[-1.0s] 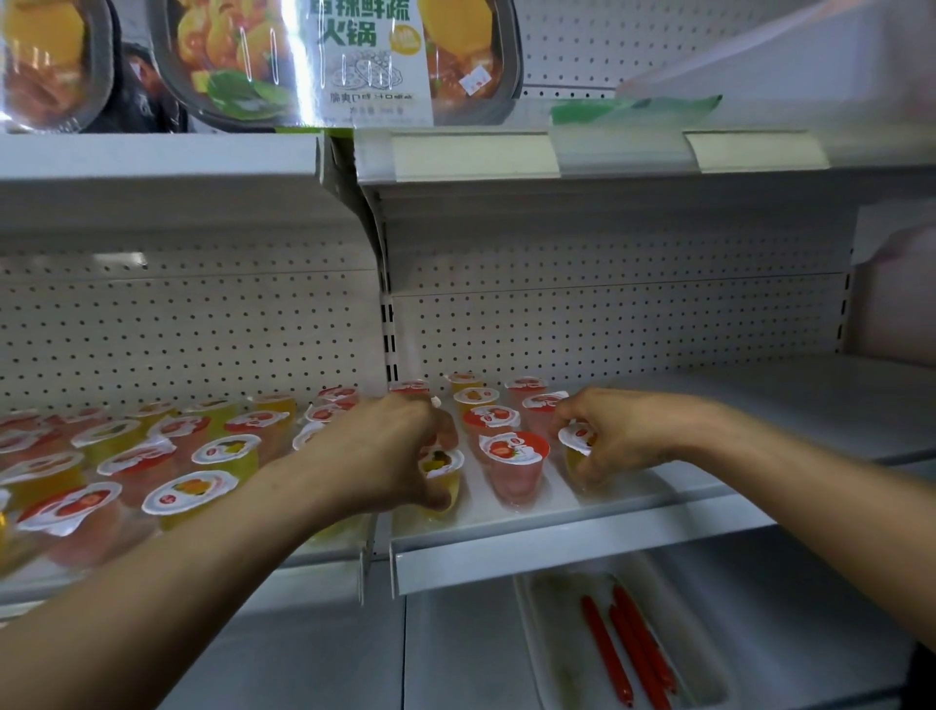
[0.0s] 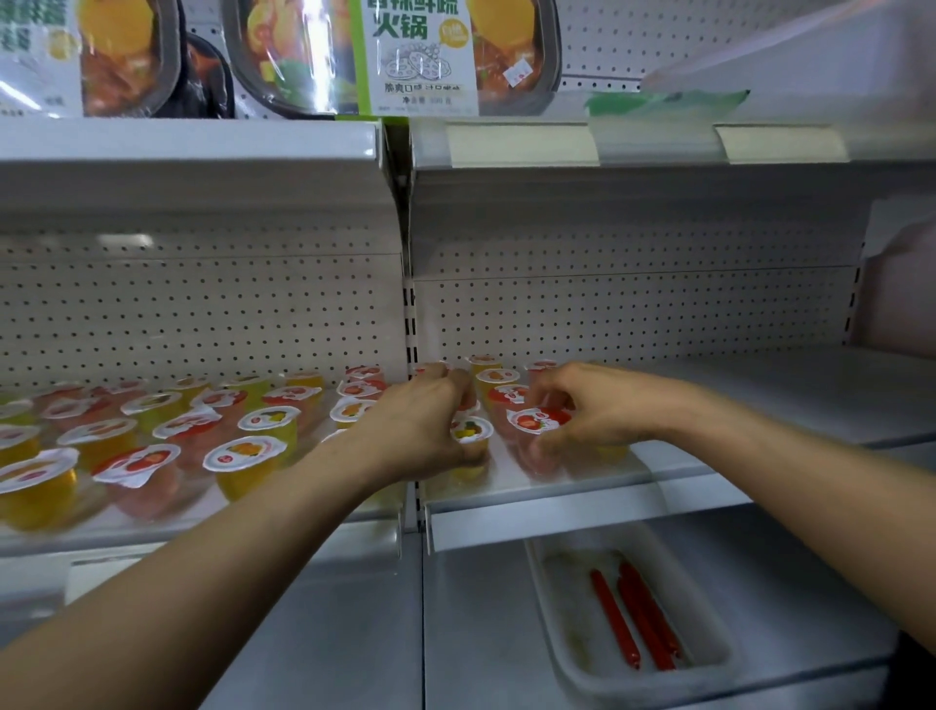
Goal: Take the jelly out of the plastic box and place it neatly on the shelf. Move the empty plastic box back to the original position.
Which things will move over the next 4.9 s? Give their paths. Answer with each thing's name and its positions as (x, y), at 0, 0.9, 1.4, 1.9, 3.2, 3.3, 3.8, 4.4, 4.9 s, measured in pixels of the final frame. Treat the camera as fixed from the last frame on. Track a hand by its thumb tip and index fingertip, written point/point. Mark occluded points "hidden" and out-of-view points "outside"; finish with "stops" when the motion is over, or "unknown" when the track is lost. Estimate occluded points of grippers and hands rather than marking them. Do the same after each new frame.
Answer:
left hand: (494, 451)/(476, 398) (456, 468)/(436, 429) (363, 677)/(333, 600) outside unknown
right hand: (526, 456)/(527, 415) (533, 440)/(522, 409) (502, 605)/(479, 552) outside outside outside outside unknown

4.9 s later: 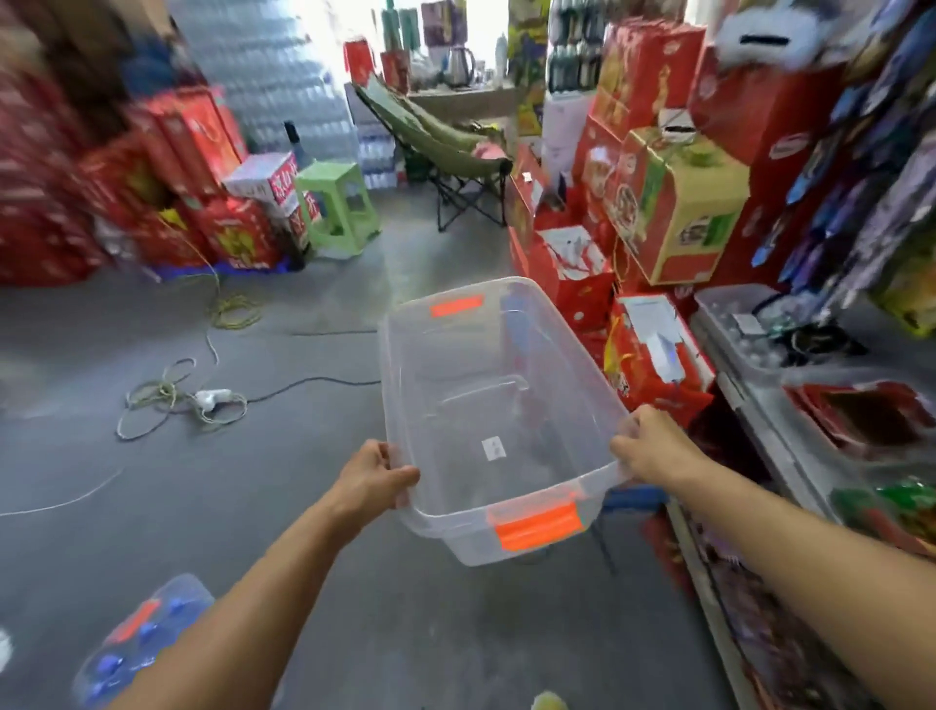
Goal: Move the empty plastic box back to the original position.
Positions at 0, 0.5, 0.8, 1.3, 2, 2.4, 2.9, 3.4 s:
clear plastic box with orange latches: (497, 417) (341, 251) (276, 201) (236, 164) (192, 116) (203, 101) (235, 113) (229, 116)
left hand: (425, 473)/(412, 469) (291, 305)/(288, 303) (236, 244)/(232, 244) (203, 192)/(200, 191) (169, 134)/(167, 136) (184, 119)/(184, 121) (215, 129)/(217, 131) (209, 134)/(206, 137)
right hand: (620, 448)/(632, 451) (425, 252)/(427, 245) (353, 204)/(350, 201) (296, 166)/(292, 165) (239, 124)/(238, 123) (244, 116)/(242, 114) (267, 129)/(271, 130) (254, 136)/(263, 139)

